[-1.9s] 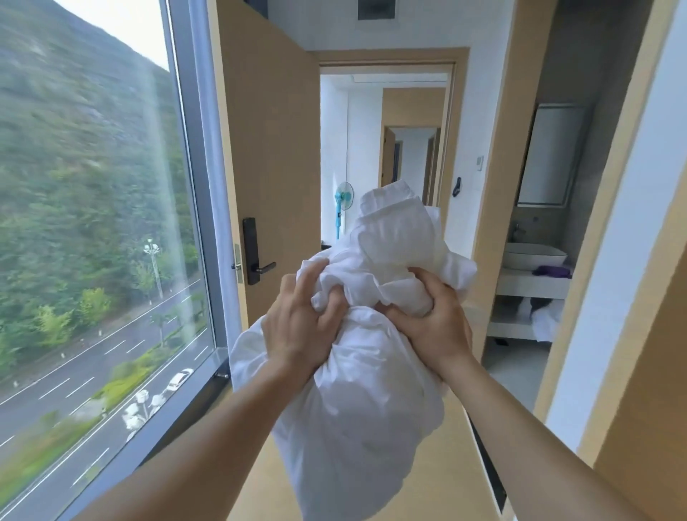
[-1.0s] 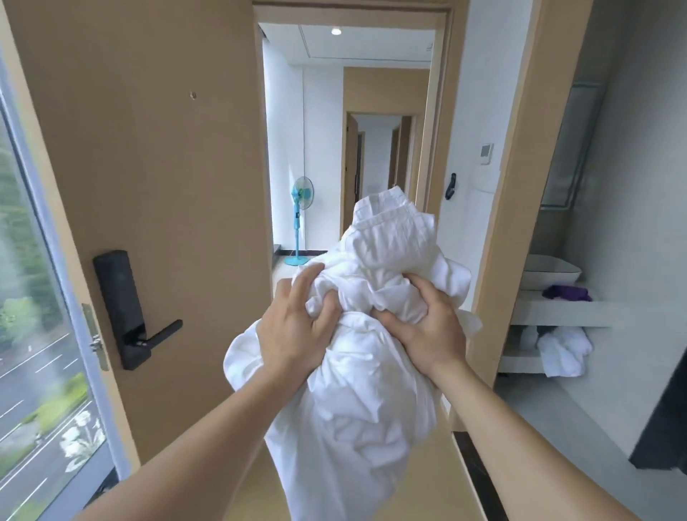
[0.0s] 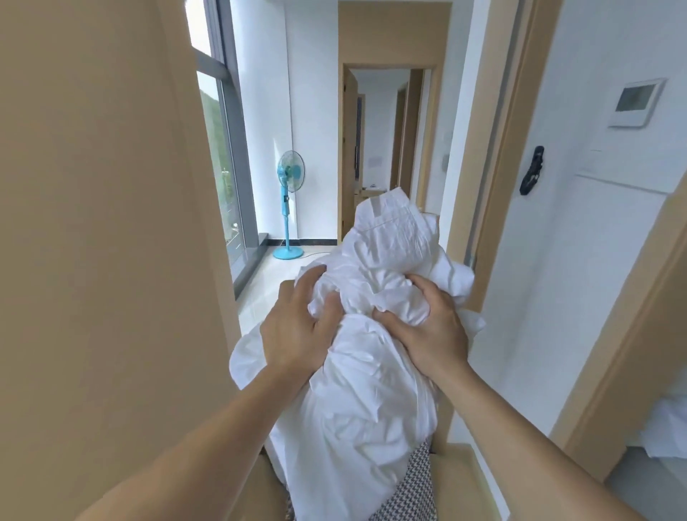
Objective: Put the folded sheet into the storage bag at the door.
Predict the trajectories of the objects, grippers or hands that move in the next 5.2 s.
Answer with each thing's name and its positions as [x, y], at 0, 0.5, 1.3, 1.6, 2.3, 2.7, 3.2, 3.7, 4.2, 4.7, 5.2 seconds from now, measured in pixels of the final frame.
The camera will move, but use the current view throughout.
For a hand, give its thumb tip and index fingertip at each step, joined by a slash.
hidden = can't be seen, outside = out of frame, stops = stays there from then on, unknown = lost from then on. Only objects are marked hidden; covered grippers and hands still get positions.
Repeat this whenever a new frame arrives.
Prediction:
bundled white sheet: [360, 344] [357, 288] [306, 351] [324, 384] [358, 420] [356, 439] [353, 441] [350, 423] [353, 417] [342, 419] [342, 419]
houndstooth storage bag: [408, 494] [408, 494] [408, 494] [408, 494] [408, 494] [408, 494] [362, 507] [360, 498] [356, 455] [331, 461] [337, 498]
left hand: [331, 291]/[323, 266] [339, 266]/[332, 256] [292, 347]/[286, 341] [310, 381]/[304, 379] [344, 424]/[333, 416] [322, 451]/[309, 464] [321, 511]/[321, 517] [324, 455]/[324, 458] [320, 400]/[317, 398] [283, 436]/[284, 437] [291, 454]/[292, 456]
right hand: [376, 312]/[404, 272] [362, 274]/[376, 259] [309, 349]/[317, 339] [326, 384]/[333, 375] [364, 427]/[363, 411] [368, 443]/[366, 428] [365, 446]/[363, 430] [361, 429]/[364, 416] [361, 433]/[356, 421] [351, 464]/[342, 467] [381, 465]/[381, 460]

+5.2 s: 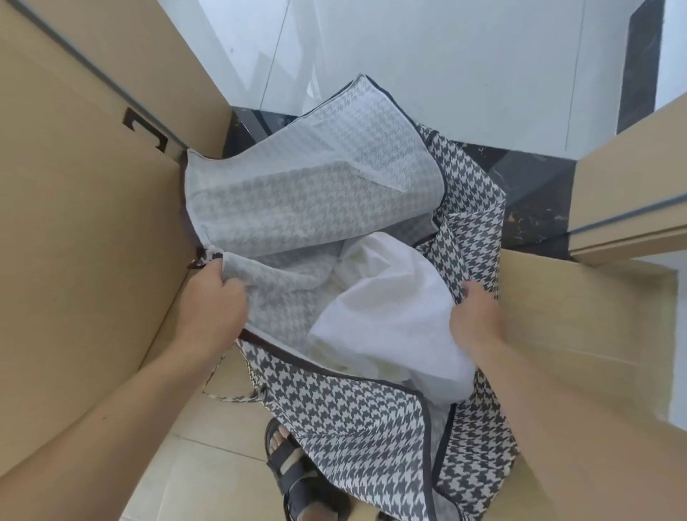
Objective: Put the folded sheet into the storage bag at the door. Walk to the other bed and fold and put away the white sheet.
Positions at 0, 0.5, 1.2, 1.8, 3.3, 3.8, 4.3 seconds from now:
houndstooth storage bag: [360, 312] [378, 284] hidden hidden [283, 394] stops
left hand: [225, 289]/[237, 281] [236, 252]/[221, 270] outside outside [149, 310]/[164, 236] unknown
right hand: [465, 302]/[467, 282] [497, 287]/[490, 291] unknown

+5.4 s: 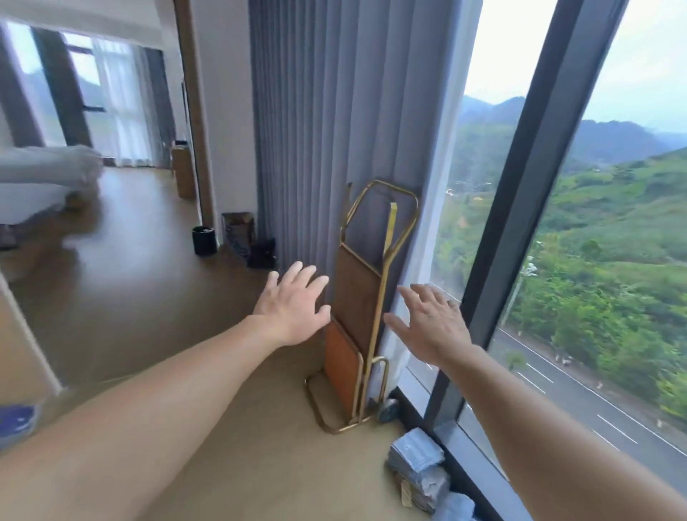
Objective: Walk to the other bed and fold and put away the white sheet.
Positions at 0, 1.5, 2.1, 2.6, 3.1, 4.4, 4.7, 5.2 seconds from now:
left hand: [327, 302]/[323, 273] [143, 160]/[135, 151] [132, 151]/[126, 145] [124, 140]/[117, 134] [110, 138]/[104, 133] [103, 128]/[99, 125] [110, 129]/[106, 126] [95, 127]/[90, 126]
right hand: [387, 310]/[400, 283] [166, 162]/[169, 153] [149, 152]/[153, 146] [141, 142]/[142, 137] [126, 138]/[127, 133] [116, 128]/[117, 125] [120, 129]/[121, 126] [107, 126]/[107, 124]

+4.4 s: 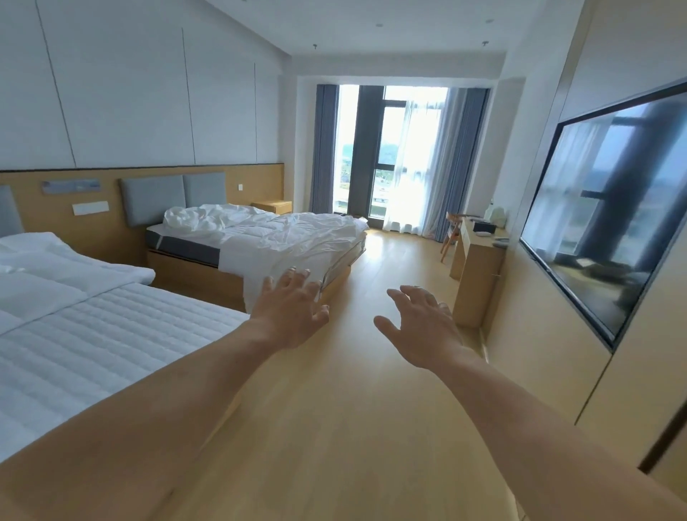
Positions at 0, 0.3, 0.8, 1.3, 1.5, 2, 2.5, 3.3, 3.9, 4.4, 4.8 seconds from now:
left hand: [326, 304]/[319, 279] [366, 269]/[359, 252] [340, 234]/[331, 229] [309, 216]/[302, 213] [299, 210]/[292, 207] [279, 203]/[272, 200] [268, 197]/[264, 195] [279, 234]/[277, 233] [279, 245]/[274, 241] [283, 238]/[282, 241] [289, 240]/[283, 240]
right hand: [380, 313]/[391, 286] [398, 270]/[405, 254] [370, 232]/[373, 225] [334, 215]/[338, 210] [321, 211]/[324, 206] [295, 203]/[297, 199] [283, 200]/[288, 198] [291, 239]/[301, 238] [291, 252]/[303, 251] [291, 247]/[293, 250] [296, 249]/[312, 247]

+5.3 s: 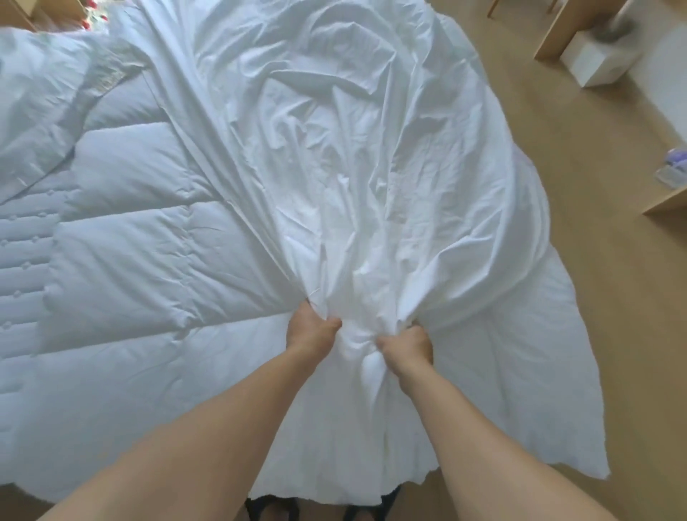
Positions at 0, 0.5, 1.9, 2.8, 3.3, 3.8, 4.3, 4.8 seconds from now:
white bed sheet: [360, 215] [297, 87] [269, 147] [291, 148] [291, 161] [292, 164] [266, 126] [237, 204]
left hand: [337, 316]/[328, 306] outside [245, 326]/[243, 340] [243, 201]/[212, 184] [238, 184]/[174, 181] [240, 212]/[170, 212] [218, 139]/[225, 156] [198, 354]/[183, 387]
right hand: [378, 340]/[394, 331] outside [311, 302]/[362, 279] [344, 185]/[358, 187] [352, 196]/[407, 153] [356, 178]/[362, 181] [299, 157]/[296, 158] [281, 344]/[282, 333]

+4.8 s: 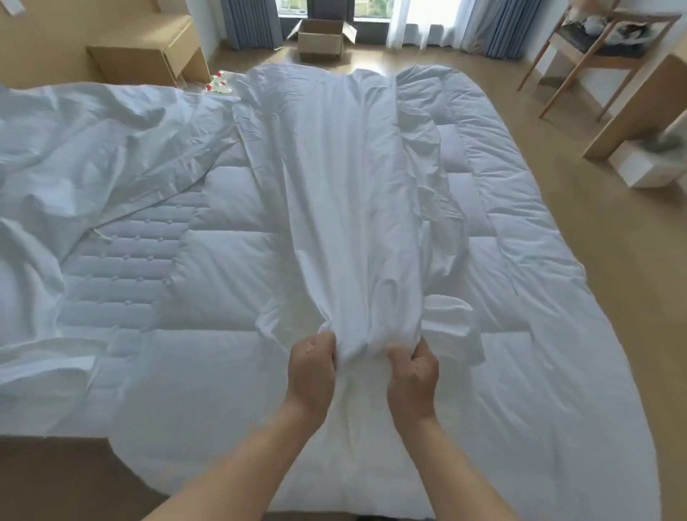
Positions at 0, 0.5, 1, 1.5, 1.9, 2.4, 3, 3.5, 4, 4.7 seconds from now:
white bed sheet: [360, 236] [340, 269] [343, 262] [348, 219] [338, 208] [341, 206] [342, 176] [342, 280] [349, 278] [339, 253]
left hand: [334, 338]/[323, 358] [312, 425]/[279, 405] [349, 408]/[341, 373] [317, 256]/[300, 248] [304, 226]/[254, 217] [325, 229]/[326, 233] [349, 188]/[337, 185] [365, 385]/[357, 370] [346, 376]/[319, 332] [352, 379]/[345, 377]
right hand: [389, 345]/[384, 339] [384, 416]/[421, 396] [367, 400]/[384, 365] [371, 253]/[394, 241] [361, 233]/[407, 206] [373, 237]/[380, 231] [355, 193]/[360, 192] [376, 380]/[409, 371] [375, 387]/[409, 335] [363, 370]/[370, 353]

